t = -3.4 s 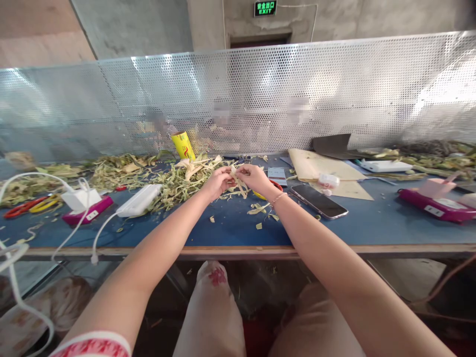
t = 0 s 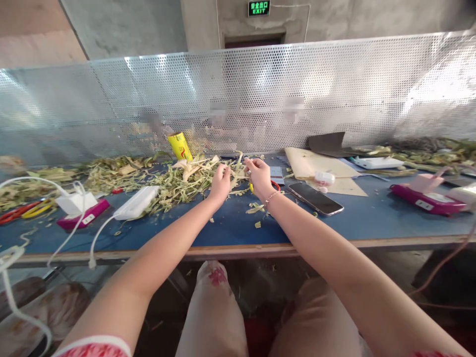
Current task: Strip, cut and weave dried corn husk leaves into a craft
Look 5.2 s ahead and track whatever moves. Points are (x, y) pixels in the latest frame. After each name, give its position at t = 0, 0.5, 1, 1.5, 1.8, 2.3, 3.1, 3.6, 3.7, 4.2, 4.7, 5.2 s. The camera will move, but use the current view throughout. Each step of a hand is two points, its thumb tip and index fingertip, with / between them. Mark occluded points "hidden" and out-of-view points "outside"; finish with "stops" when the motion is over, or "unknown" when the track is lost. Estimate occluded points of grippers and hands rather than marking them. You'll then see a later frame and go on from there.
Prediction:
woven corn husk strips: (237, 171) (235, 173) (233, 173) (232, 174) (233, 174) (230, 174) (236, 171) (236, 169) (236, 170) (232, 169) (224, 167) (226, 169)
right hand: (246, 158)/(248, 167) (244, 155)/(243, 161) (238, 160)/(240, 167) (236, 163)/(237, 172) (238, 163)/(239, 168) (233, 170)/(231, 172) (237, 163)/(239, 166) (237, 158)/(241, 165) (238, 158)/(240, 164) (240, 163)/(239, 166) (233, 172)/(240, 160) (234, 172)/(232, 178)

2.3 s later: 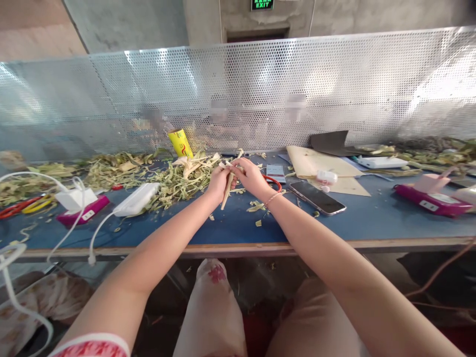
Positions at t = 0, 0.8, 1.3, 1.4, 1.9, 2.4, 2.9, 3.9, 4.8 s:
left hand: (233, 165)/(232, 169) (244, 166)/(235, 166) (238, 162)/(235, 164) (235, 160)/(235, 164) (235, 159)/(232, 166) (223, 154)/(222, 160) (227, 156)/(223, 163) (222, 154)/(224, 162) (227, 158)/(225, 165)
right hand: (234, 168)/(231, 169) (238, 161)/(240, 164) (238, 156)/(242, 162) (239, 156)/(242, 162) (241, 160)/(241, 163) (234, 170)/(241, 158) (235, 170)/(233, 175) (241, 165)/(239, 170) (238, 173)/(236, 179)

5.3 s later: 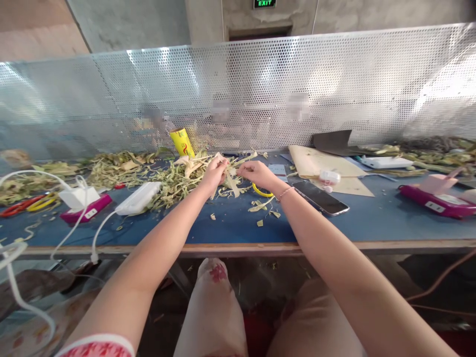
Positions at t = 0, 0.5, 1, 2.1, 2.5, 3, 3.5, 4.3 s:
left hand: (229, 159)/(227, 164) (230, 161)/(229, 166) (227, 160)/(224, 166) (221, 162)/(218, 167) (223, 162)/(222, 167) (223, 157)/(222, 164) (222, 156)/(220, 164) (214, 157)/(214, 164)
right hand: (237, 172)/(240, 178) (241, 174)/(238, 178) (239, 173)/(239, 177) (234, 174)/(234, 178) (239, 171)/(240, 175) (228, 177)/(236, 182) (231, 174)/(236, 180) (233, 182)/(237, 187)

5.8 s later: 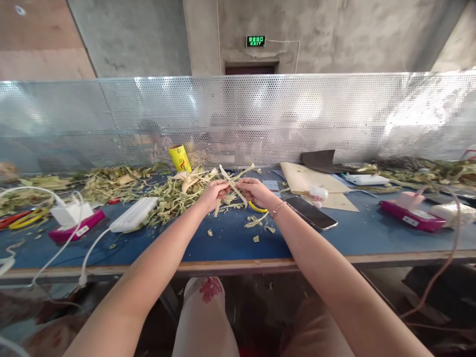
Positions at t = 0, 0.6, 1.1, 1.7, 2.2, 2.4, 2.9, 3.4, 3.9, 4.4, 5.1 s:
right hand: (235, 185)/(240, 188) (233, 186)/(239, 191) (234, 186)/(237, 188) (237, 186)/(241, 189) (238, 184)/(240, 187) (237, 184)/(240, 187) (240, 182)/(235, 175) (235, 183)/(227, 181) (238, 181)/(237, 180) (235, 184)/(237, 185) (227, 190)/(231, 193)

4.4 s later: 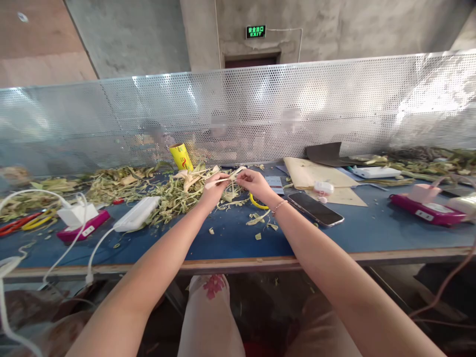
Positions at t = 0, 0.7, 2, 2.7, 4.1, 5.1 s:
left hand: (231, 181)/(230, 178) (229, 182)/(233, 179) (239, 184)/(236, 172) (240, 185)/(237, 171) (226, 173)/(232, 178) (229, 171)/(234, 178)
right hand: (235, 181)/(237, 182) (227, 187)/(231, 190) (238, 172)/(237, 174) (242, 170)/(240, 169) (237, 170)/(235, 173) (243, 165)/(241, 169)

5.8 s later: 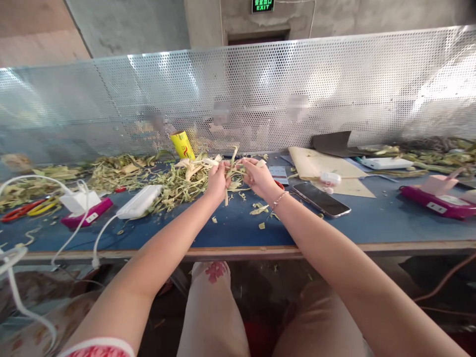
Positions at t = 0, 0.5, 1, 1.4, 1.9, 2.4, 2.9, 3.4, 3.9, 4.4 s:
woven corn husk strips: (231, 167) (232, 168) (234, 165) (232, 167) (231, 168) (234, 167) (239, 166) (242, 169) stops
left hand: (224, 159)/(228, 166) (231, 163)/(232, 166) (235, 165)/(233, 163) (234, 168)/(233, 163) (234, 168)/(233, 164) (234, 167)/(235, 164) (239, 166)/(239, 166) (242, 174)/(242, 167) (241, 184)/(242, 167) (243, 170)/(238, 167)
right hand: (241, 158)/(242, 165) (243, 157)/(245, 164) (243, 162)/(246, 164) (238, 169)/(241, 170) (235, 173)/(236, 175) (237, 165)/(237, 166) (237, 166)/(242, 168) (241, 166)/(245, 167) (245, 164)/(250, 163) (245, 162)/(250, 163)

